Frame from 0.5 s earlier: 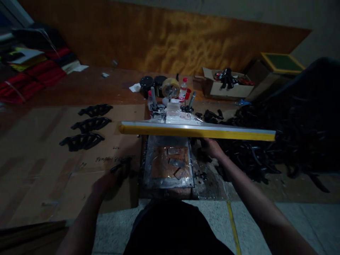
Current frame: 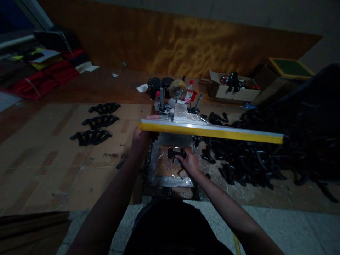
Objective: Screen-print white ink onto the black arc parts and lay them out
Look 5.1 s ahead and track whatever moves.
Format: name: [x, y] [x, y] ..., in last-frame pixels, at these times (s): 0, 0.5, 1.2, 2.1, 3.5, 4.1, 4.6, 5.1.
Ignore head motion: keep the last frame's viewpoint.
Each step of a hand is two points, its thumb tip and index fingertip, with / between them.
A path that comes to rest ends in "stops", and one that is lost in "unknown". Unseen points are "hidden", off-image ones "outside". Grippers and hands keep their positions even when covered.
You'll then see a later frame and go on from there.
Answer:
aluminium screen-printing frame: [199, 127] [199, 141] [189, 155] [181, 157] [204, 127] [204, 127] [204, 127] [192, 148]
ink squeegee: [181, 110] [181, 110] [181, 110] [174, 156] [184, 111] stops
black arc part: [175, 153] hidden hidden hidden [168, 155] [108, 173] [115, 171] [116, 171]
black arc part: hidden hidden hidden hidden hidden [206, 151] [174, 154] hidden
left hand: [151, 119]/[159, 121] [149, 126]/[160, 130] [152, 148]/[159, 148] [159, 161]/[157, 155] [169, 166]/[166, 161] [117, 173]/[112, 176] [119, 168]/[116, 174] [150, 136]/[159, 139]
right hand: [177, 155]/[182, 153] [192, 154]/[191, 148] [211, 138]/[206, 140] [182, 161]/[178, 159] [195, 151]/[193, 152] [204, 151]/[205, 149] [180, 160]/[173, 156] [214, 136]/[208, 136]

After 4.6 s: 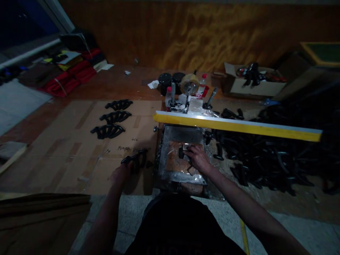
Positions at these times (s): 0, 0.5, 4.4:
aluminium screen-printing frame: [220, 123] [204, 145] [190, 154]
ink squeegee: [195, 106] [195, 106] [184, 154]
black arc part: [183, 151] hidden [125, 167]
left hand: [132, 161]/[129, 166] [162, 131]/[170, 135] [169, 157]/[167, 151]
right hand: [190, 157]/[182, 153] [228, 133]/[221, 134] [191, 156]/[187, 156]

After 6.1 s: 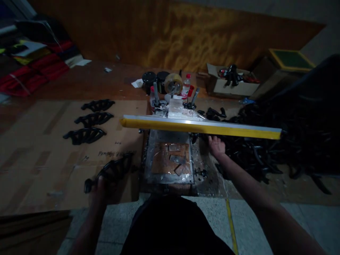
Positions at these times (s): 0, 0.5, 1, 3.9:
aluminium screen-printing frame: [192, 124] [192, 124] [183, 152] [185, 113]
black arc part: [129, 159] [129, 159] hidden [113, 161]
black arc part: [122, 165] [122, 165] [122, 165] [107, 163]
black arc part: [114, 170] [114, 170] [114, 170] [100, 167]
black arc part: [105, 176] [105, 176] [105, 176] [89, 170]
black arc part: hidden hidden [94, 182] [70, 175]
black arc part: [211, 140] [174, 153] hidden [128, 156]
right hand: [210, 143]/[209, 139] [181, 152]/[175, 149] [204, 140]/[200, 137] [115, 180]/[113, 172]

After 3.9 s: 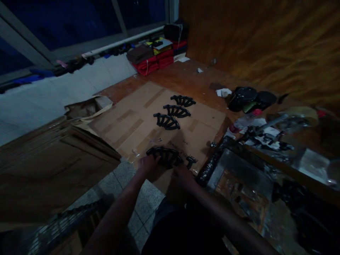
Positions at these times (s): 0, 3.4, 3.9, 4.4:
aluminium screen-printing frame: [311, 174] [336, 208] [325, 220] [247, 204]
ink squeegee: [307, 160] [307, 160] [307, 160] [265, 185]
black arc part: [179, 159] [183, 152] stops
black arc part: [173, 157] [180, 153] stops
black arc part: [166, 156] [175, 151] stops
black arc part: [160, 154] [169, 148] stops
black arc part: [152, 152] [163, 148] stops
left hand: [160, 157]/[153, 159] [232, 152]/[228, 141] [272, 171]/[264, 170] [221, 189]/[218, 174]
right hand: [172, 176]/[172, 167] [241, 194]/[233, 184] [252, 203]/[247, 195] [265, 187]/[266, 176]

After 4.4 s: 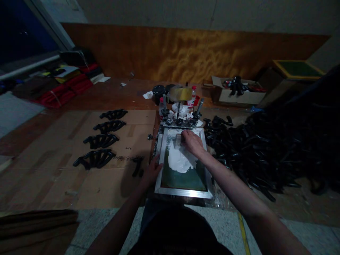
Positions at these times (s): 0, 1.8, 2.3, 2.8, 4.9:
aluminium screen-printing frame: [183, 161] [200, 130] [200, 130] [191, 157] [197, 130]
ink squeegee: [180, 141] [183, 115] stops
black arc part: hidden [138, 157] [135, 161] [132, 167] [132, 167]
black arc part: hidden [201, 150] [190, 154] hidden [129, 168]
left hand: [162, 163]/[160, 155] [146, 162]/[149, 160] unknown
right hand: [182, 142]/[181, 136] [198, 158]/[193, 155] [194, 154]/[188, 150] [206, 150]/[201, 147] [192, 160]/[191, 161]

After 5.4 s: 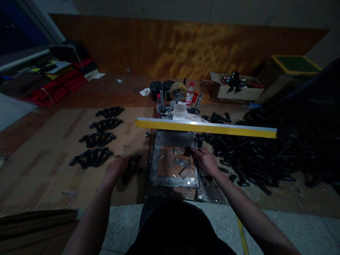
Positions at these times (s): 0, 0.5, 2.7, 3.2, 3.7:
aluminium screen-printing frame: [197, 126] [188, 155] [199, 127] [199, 127] [186, 157]
black arc part: [190, 152] hidden [111, 174] [112, 175] [113, 176]
black arc part: hidden hidden [209, 163] [174, 155] hidden
right hand: [197, 156]/[192, 150] [204, 147]/[201, 144] [211, 166]/[204, 162] [180, 158]/[175, 156] [207, 138]/[207, 134]

